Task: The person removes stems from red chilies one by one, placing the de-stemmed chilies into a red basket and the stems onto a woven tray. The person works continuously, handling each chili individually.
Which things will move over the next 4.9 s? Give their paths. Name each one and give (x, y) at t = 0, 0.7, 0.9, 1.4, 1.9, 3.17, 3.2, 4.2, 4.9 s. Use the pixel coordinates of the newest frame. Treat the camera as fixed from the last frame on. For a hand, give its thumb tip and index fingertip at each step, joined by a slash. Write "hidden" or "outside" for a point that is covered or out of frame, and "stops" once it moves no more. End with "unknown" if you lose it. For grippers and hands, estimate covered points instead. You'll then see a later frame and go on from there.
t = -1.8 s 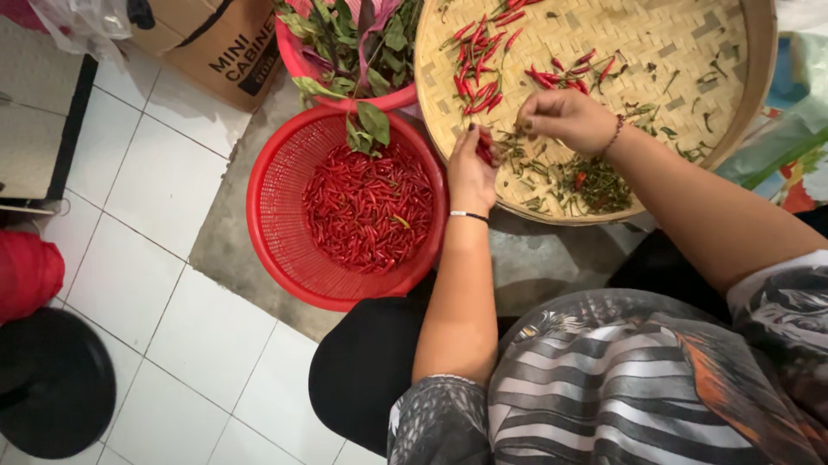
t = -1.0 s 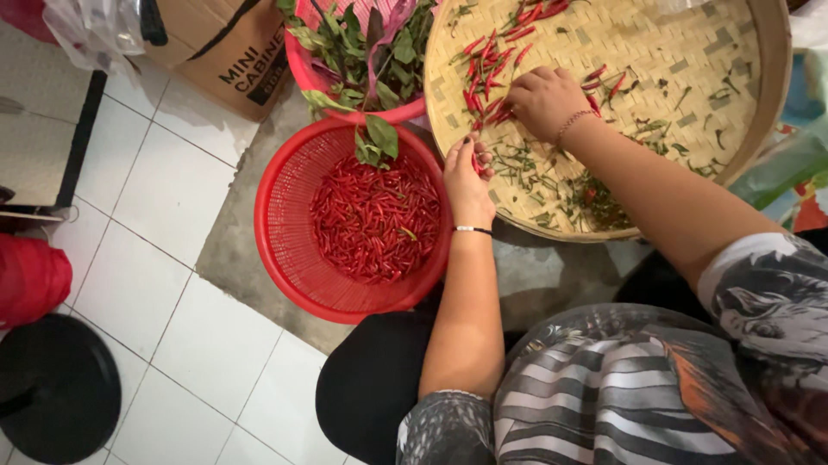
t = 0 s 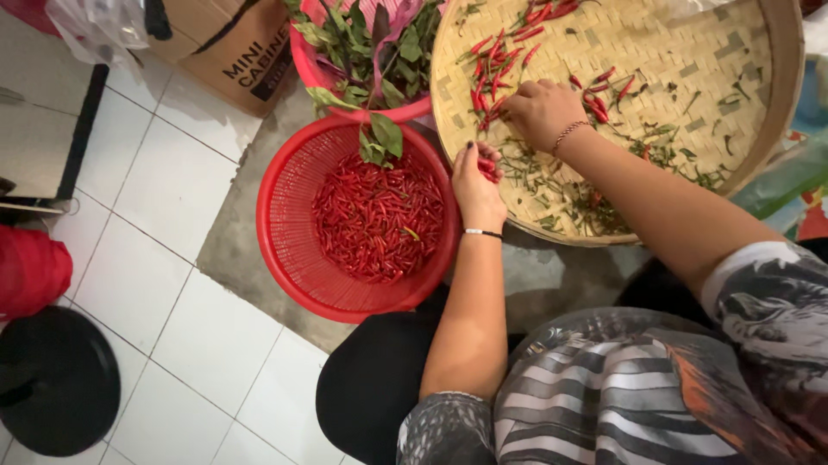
handful of red chilies: (488, 169) (505, 179) (502, 176) (497, 167) hidden (482, 160) (481, 159) (483, 164) (400, 171)
small red chili: (495, 110) (498, 148) (488, 141) hidden hidden hidden hidden hidden hidden
left hand: (471, 145)/(482, 146) (503, 146)/(506, 149) (494, 141)/(498, 141) (490, 142)/(489, 132) (459, 137)/(466, 141) (466, 139)/(471, 134) (465, 139)/(471, 132) (463, 141)/(470, 140) (381, 155)/(381, 160)
right hand: (510, 117)/(507, 106) (517, 155)/(519, 149) (523, 161)/(532, 153) (515, 103)/(520, 98) (513, 141)/(519, 135) (495, 140)/(494, 143) (494, 139)/(493, 142) (494, 124)/(497, 117) (545, 152)/(533, 150)

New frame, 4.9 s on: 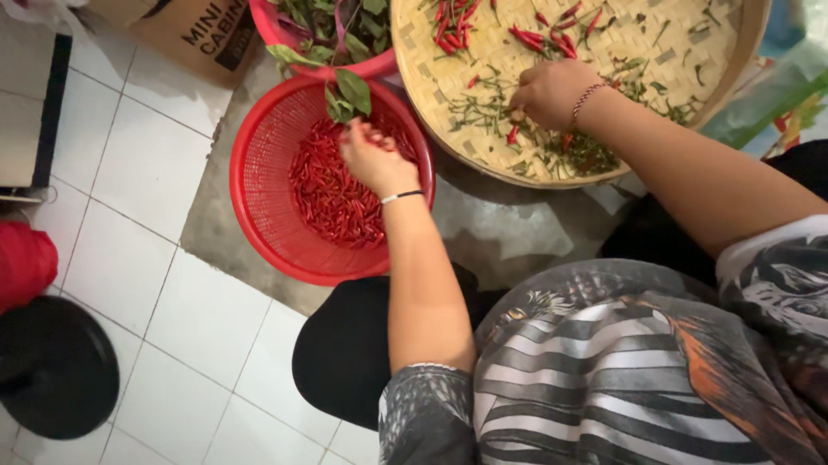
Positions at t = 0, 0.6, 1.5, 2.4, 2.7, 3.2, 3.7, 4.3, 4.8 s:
short red chili: (512, 133) (483, 121) hidden hidden hidden hidden hidden hidden hidden
long red chili: hidden (527, 40) (527, 40) (518, 44) (491, 60) (467, 118) hidden hidden hidden
curved red chili: hidden hidden hidden hidden (508, 82) (516, 75) (486, 101) hidden hidden
left hand: (354, 121)/(355, 126) (484, 124)/(480, 110) (481, 113)/(473, 88) (364, 125)/(346, 119) (480, 95)/(457, 83) (455, 98)/(465, 93) (475, 95)/(478, 91) (463, 99)/(473, 99) (495, 103)/(498, 97)
right hand: (526, 109)/(513, 108) (500, 116)/(496, 109) (483, 91)/(483, 82) (534, 43)/(538, 37) (515, 62)/(520, 62) (544, 68)/(545, 70) (507, 85)/(508, 81) (563, 75)/(556, 82) (538, 84)/(547, 76)

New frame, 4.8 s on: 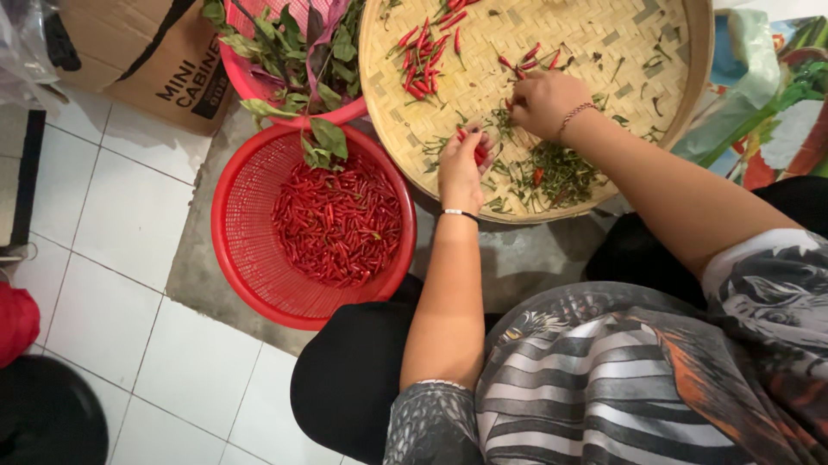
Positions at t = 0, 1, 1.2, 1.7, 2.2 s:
small red chili: (511, 106) (489, 112) (479, 130) (474, 152) hidden
small red chili: hidden hidden (530, 79) (522, 82) (493, 136)
left hand: (474, 131)/(477, 125) (461, 124)/(455, 116) (473, 126)/(478, 117) (472, 134)/(471, 128) (494, 145)/(493, 144)
right hand: (514, 112)/(522, 104) (507, 116)/(509, 112) (494, 140)/(499, 136) (532, 85)/(536, 77) (505, 129)/(501, 133)

